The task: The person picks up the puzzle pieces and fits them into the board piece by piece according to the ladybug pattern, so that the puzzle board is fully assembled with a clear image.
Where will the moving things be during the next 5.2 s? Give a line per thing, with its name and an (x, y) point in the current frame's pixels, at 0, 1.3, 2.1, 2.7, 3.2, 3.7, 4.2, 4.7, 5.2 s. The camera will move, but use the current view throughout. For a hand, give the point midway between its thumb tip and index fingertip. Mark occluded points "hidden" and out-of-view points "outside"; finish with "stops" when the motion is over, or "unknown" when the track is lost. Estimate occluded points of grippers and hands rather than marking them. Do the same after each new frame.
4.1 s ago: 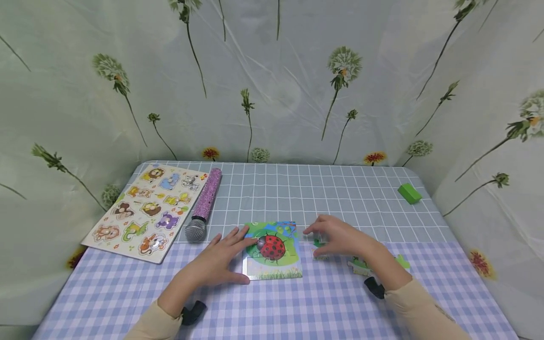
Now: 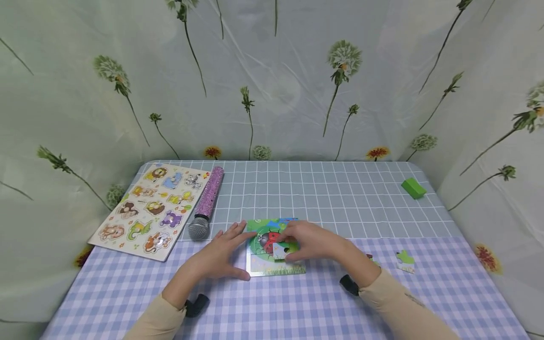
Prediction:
green and white puzzle piece: (281, 250) (265, 257) (260, 259) stops
right hand: (280, 254) (262, 264) (257, 267) (256, 267) (257, 266) (279, 264) (318, 256) (357, 259) (365, 266)

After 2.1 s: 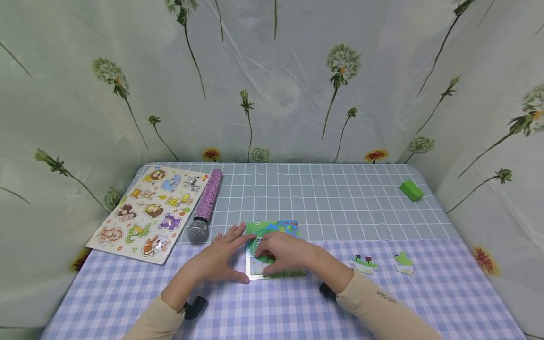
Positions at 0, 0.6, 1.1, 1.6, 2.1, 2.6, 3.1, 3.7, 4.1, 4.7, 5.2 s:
right hand: (257, 270) (256, 270) (257, 269) (278, 267) (318, 259) (356, 262) (365, 269) stops

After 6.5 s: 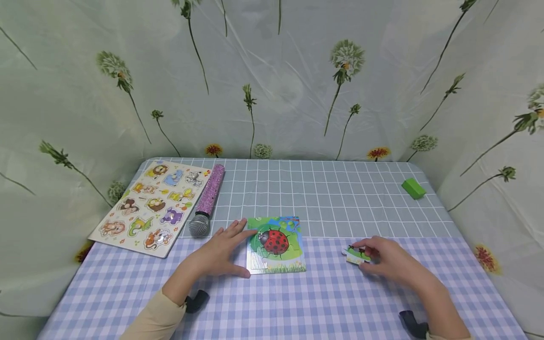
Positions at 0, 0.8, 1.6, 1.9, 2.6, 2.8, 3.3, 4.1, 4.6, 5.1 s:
puzzle piece with ladybug legs: (357, 255) (326, 248) (294, 255) (288, 255) (279, 257) (279, 257) (278, 257) stops
right hand: (353, 261) (325, 252) (294, 258) (287, 258) (279, 262) (280, 261) (281, 261) (273, 261) stops

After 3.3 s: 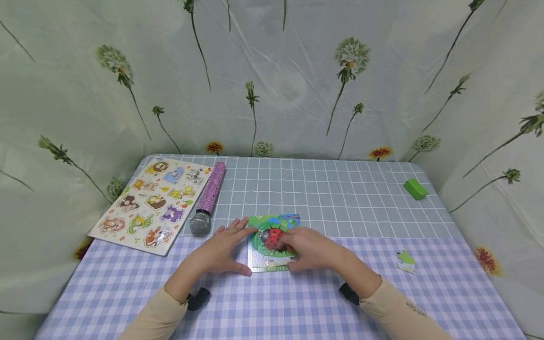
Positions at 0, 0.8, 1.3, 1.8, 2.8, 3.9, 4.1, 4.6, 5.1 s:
right hand: (282, 261) (275, 261) (275, 263) (274, 261) (320, 244) (404, 249) (404, 252) (404, 257) (402, 260)

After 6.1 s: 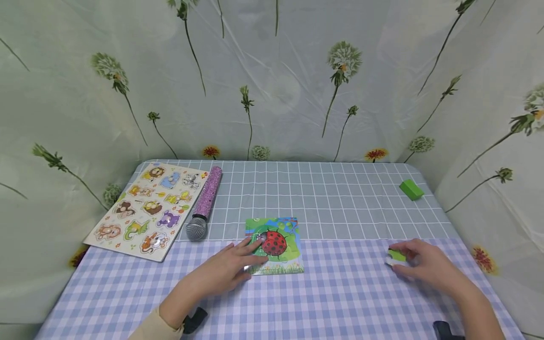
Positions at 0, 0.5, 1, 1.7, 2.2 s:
light green and white puzzle piece: (395, 258) (362, 246) (330, 245) (302, 252) (298, 253)
right hand: (390, 260) (357, 250) (326, 249) (299, 256) (295, 258)

